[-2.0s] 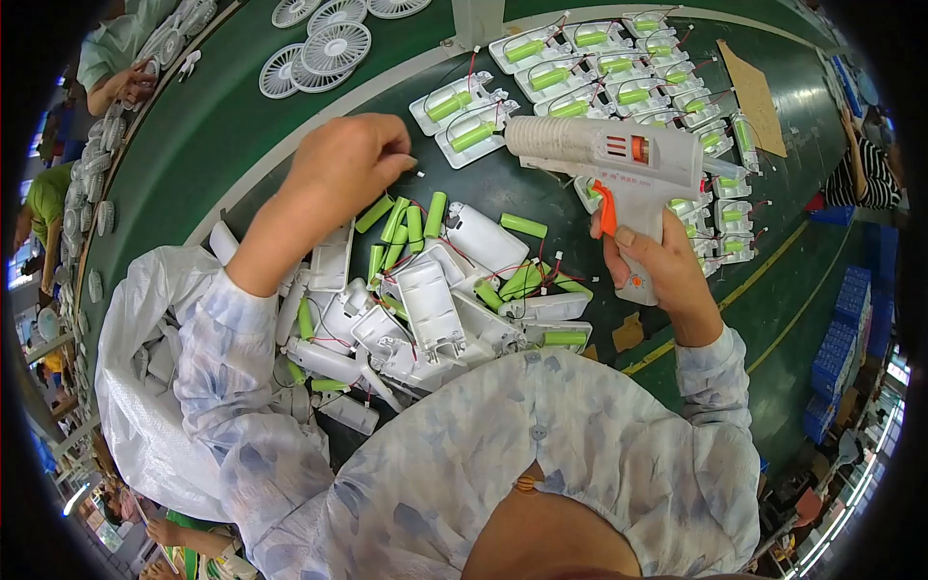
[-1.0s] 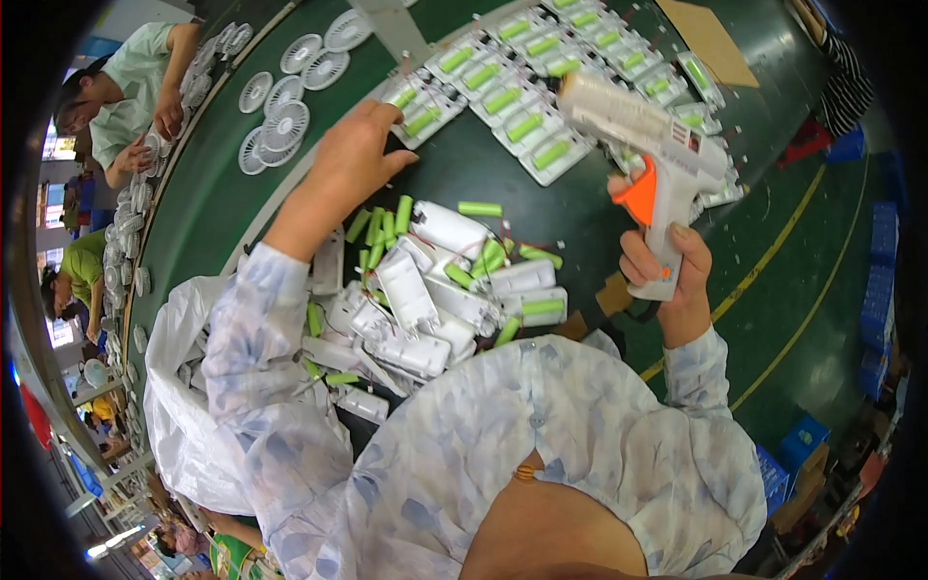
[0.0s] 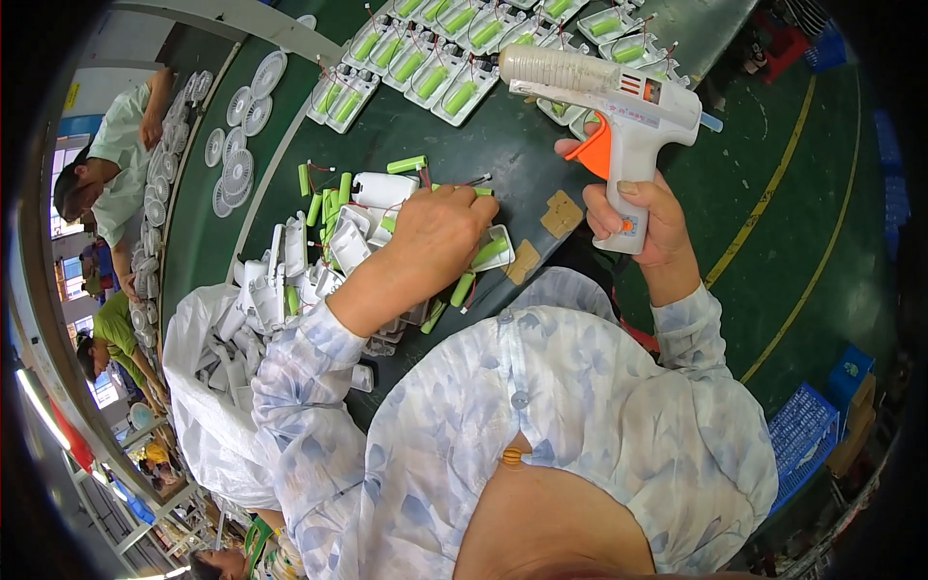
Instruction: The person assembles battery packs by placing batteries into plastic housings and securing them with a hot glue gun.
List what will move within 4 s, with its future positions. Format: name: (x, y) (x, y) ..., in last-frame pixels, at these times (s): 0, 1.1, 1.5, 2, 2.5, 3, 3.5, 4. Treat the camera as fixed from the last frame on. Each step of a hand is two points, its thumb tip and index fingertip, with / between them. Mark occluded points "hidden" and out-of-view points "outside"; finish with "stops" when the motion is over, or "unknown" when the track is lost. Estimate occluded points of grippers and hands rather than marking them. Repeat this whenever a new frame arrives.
white hot glue gun with orange trigger: (626, 109) (651, 80) (647, 82) (645, 85) (646, 86) (640, 85) (645, 90) (626, 107)
white plastic housing: (492, 249) (496, 200) (498, 178) (498, 178) (509, 127) (504, 100) (506, 89) (485, 108)
white plastic housing: hidden (514, 123) (515, 133) (549, 184) (538, 171) (522, 145) (527, 130) (515, 135)
green battery with wires: hidden hidden hidden hidden hidden (472, 203) (472, 203) (454, 171)
left hand: (467, 233)/(483, 211) (490, 181)/(502, 173) (479, 169)/(508, 148) (529, 247)/(542, 221) (521, 170)/(524, 153) (502, 140)/(498, 131) (502, 124)/(499, 115) (445, 177)/(450, 162)
right hand: (630, 183)/(587, 123) (659, 149)/(617, 91) (650, 149)/(608, 95) (648, 150)/(607, 96) (648, 153)/(603, 104) (644, 152)/(600, 104) (647, 157)/(614, 103) (639, 179)/(605, 134)

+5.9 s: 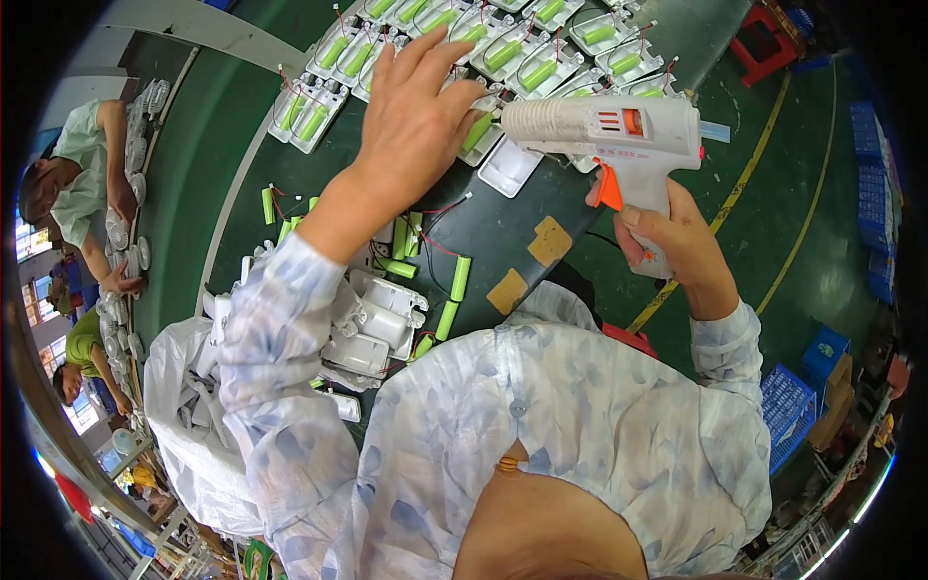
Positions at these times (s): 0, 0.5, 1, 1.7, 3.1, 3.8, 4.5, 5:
white hot glue gun with orange trigger: (624, 139) (623, 142) (642, 155) (648, 183) (654, 187) (665, 186) (658, 180) (671, 191)
white plastic housing: hidden hidden hidden hidden hidden hidden (394, 262) (528, 216)
green battery with wires: (461, 277) (467, 256) (473, 235) (476, 246) (513, 168) stops
left hand: (470, 119)/(474, 106) (468, 291)/(465, 273) (460, 247)/(451, 235) (473, 244)/(470, 212) (515, 142)/(517, 128) (313, 259)/(312, 248) (369, 256)/(366, 239) (491, 259)/(497, 241)
right hand: (626, 216)/(600, 186) (624, 210)/(605, 197) (647, 226)/(618, 193) (649, 254)/(632, 240) (652, 257)/(627, 221) (661, 255)/(638, 226) (662, 253)/(630, 208) (672, 262)/(639, 211)

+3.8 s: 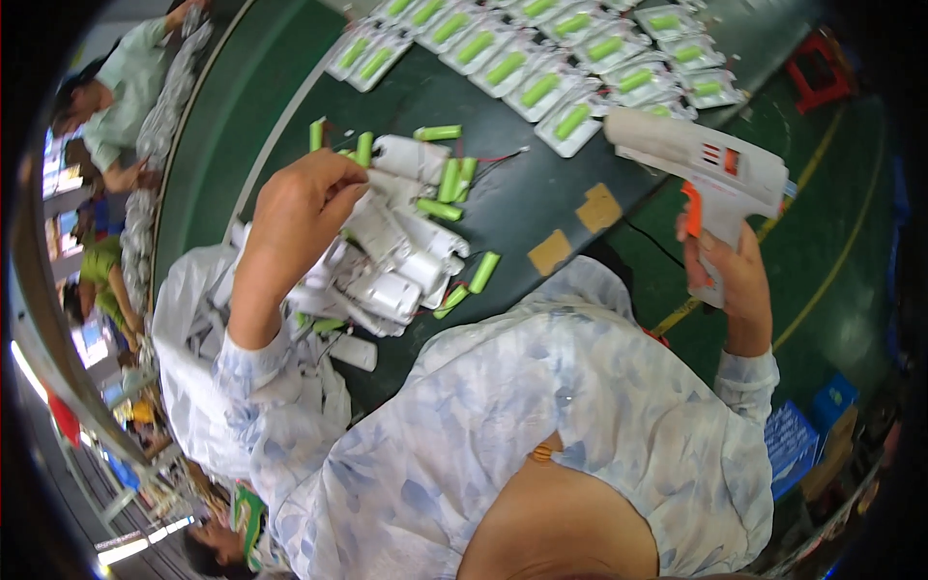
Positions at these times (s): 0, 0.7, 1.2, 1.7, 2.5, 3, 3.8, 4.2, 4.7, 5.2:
white hot glue gun with orange trigger: (713, 171) (707, 162) (719, 175) (721, 177) (710, 209) (718, 208) (722, 214) (717, 202) (723, 211) (692, 184)
white plastic housing: hidden (440, 196) (577, 179) (597, 155) stops
green battery with wires: (467, 177) (467, 177) (467, 177) (467, 177) (487, 143) hidden hidden (592, 157) stops
left hand: (354, 191)/(354, 180) (414, 190)/(415, 171) (535, 218)/(544, 200) (562, 189)/(559, 183) (474, 133)/(476, 124) (490, 160)/(487, 153) (590, 137)/(599, 131) (545, 125)/(545, 117) (431, 138)/(435, 122) (445, 167)/(446, 127)
right hand: (704, 237)/(684, 208) (706, 233)/(678, 188) (715, 243)/(686, 193) (716, 248)/(688, 195) (701, 278)/(684, 255) (708, 275)/(690, 243) (710, 282)/(693, 247) (703, 266)/(684, 237) (710, 275)/(691, 245) (699, 258)/(660, 206)

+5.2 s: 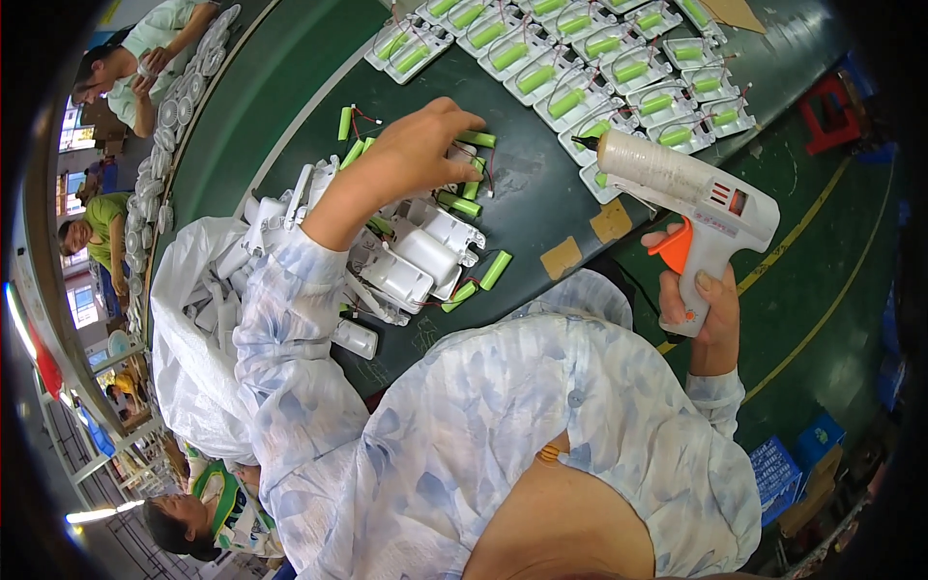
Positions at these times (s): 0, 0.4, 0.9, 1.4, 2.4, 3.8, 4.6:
white hot glue gun with orange trigger: (703, 206) (679, 174) (658, 136) (654, 121) (654, 117) (647, 125) (644, 124)
white plastic housing: (438, 149) (438, 149) (463, 159) (453, 184) (446, 143) (431, 80) (431, 80)
white plastic housing: hidden (394, 190) hidden hidden hidden (464, 119) (463, 114)
left hand: (472, 164)/(477, 127) (491, 239)/(499, 230) (462, 188)/(476, 165) (446, 211)/(464, 179) (449, 203)/(456, 196) (457, 151)/(452, 133) (450, 122)/(443, 101)
right hand: (705, 275)/(671, 225) (683, 244)/(645, 196) (675, 203)/(643, 166) (672, 188)/(637, 155) (670, 192)/(632, 170) (654, 194)/(613, 152) (650, 192)/(608, 150)

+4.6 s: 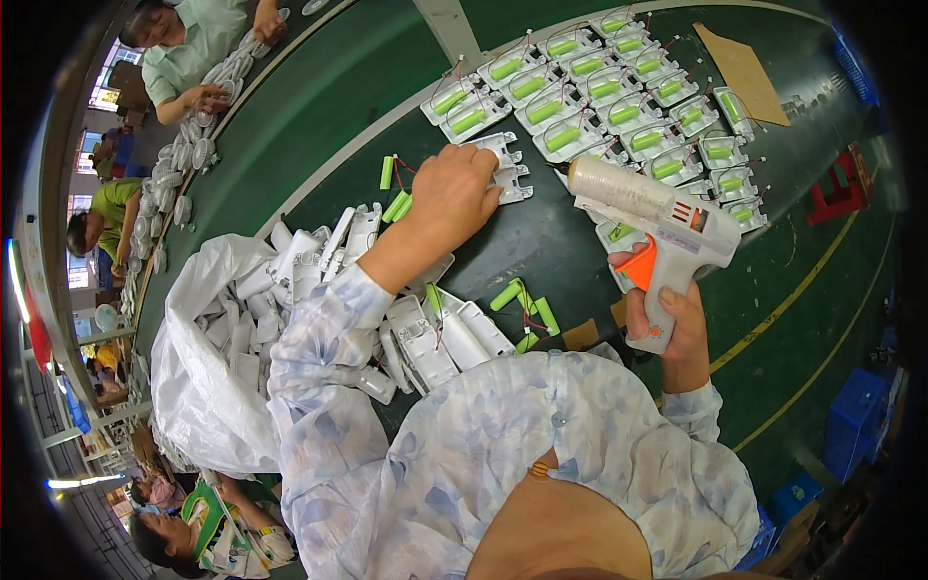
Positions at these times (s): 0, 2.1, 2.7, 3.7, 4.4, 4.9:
white hot glue gun with orange trigger: (671, 226) (639, 158) (643, 157) (673, 190) (651, 180) (580, 143)
white plastic housing: hidden (515, 221) (528, 225) (530, 202) (518, 203) (518, 203)
green battery with wires: (505, 296) (505, 296) (505, 296) (505, 296) (463, 214) (435, 141)
left hand: (491, 190)/(488, 168) (527, 271)/(521, 259) (507, 256)/(503, 249) (490, 236)/(500, 225) (464, 225)/(469, 198) (441, 112)/(441, 114)
right hand: (668, 290)/(635, 242) (644, 220)/(617, 176) (646, 219)/(622, 186) (659, 260)/(632, 204) (645, 257)/(618, 212) (588, 208)/(578, 201)

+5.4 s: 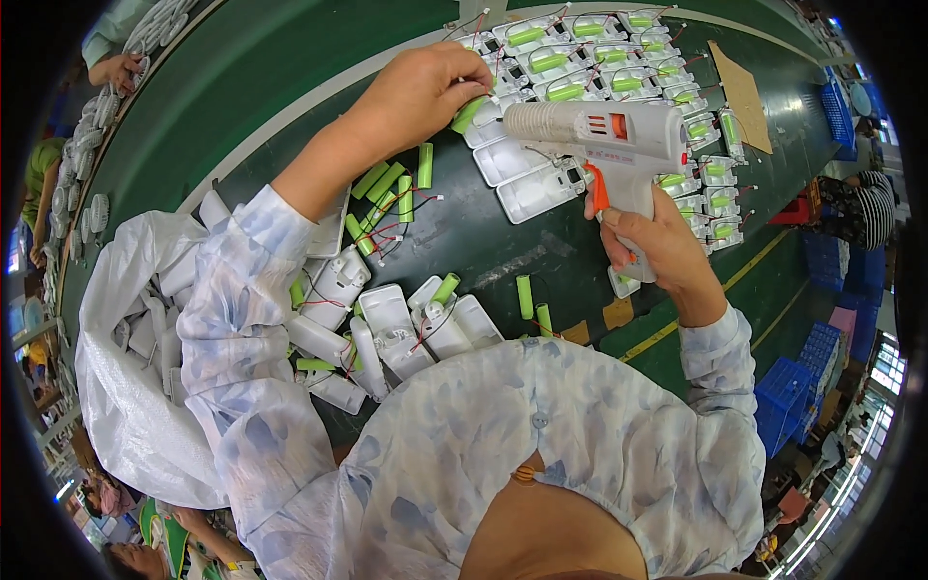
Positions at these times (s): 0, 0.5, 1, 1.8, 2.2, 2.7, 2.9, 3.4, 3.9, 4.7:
white hot glue gun with orange trigger: (612, 142) (628, 162) (633, 151) (641, 166) (641, 192) (635, 198) (640, 199) (648, 215) (647, 196) (655, 217)
green battery with wires: (470, 113) (480, 116) (491, 119) stops
green battery with wires: (425, 164) (425, 164) (425, 164) (415, 98) (411, 127) (426, 134) (432, 137) (472, 146) (508, 155) (508, 155)
left hand: (479, 86)/(482, 79) (508, 108)/(510, 105) (452, 109)/(442, 102) (404, 112)/(412, 87) (402, 128)/(396, 103) (405, 124)/(411, 109) (440, 118)/(439, 108) (525, 146)/(528, 138) (409, 169)/(403, 160) (419, 199)/(382, 196)
right hand: (605, 218)/(590, 197) (620, 235)/(596, 204) (618, 220)/(597, 203) (630, 232)/(602, 197) (634, 261)/(608, 227) (624, 265)/(611, 253) (629, 267)/(610, 247) (638, 278)/(612, 242) (632, 260)/(611, 234) (647, 280)/(620, 240)

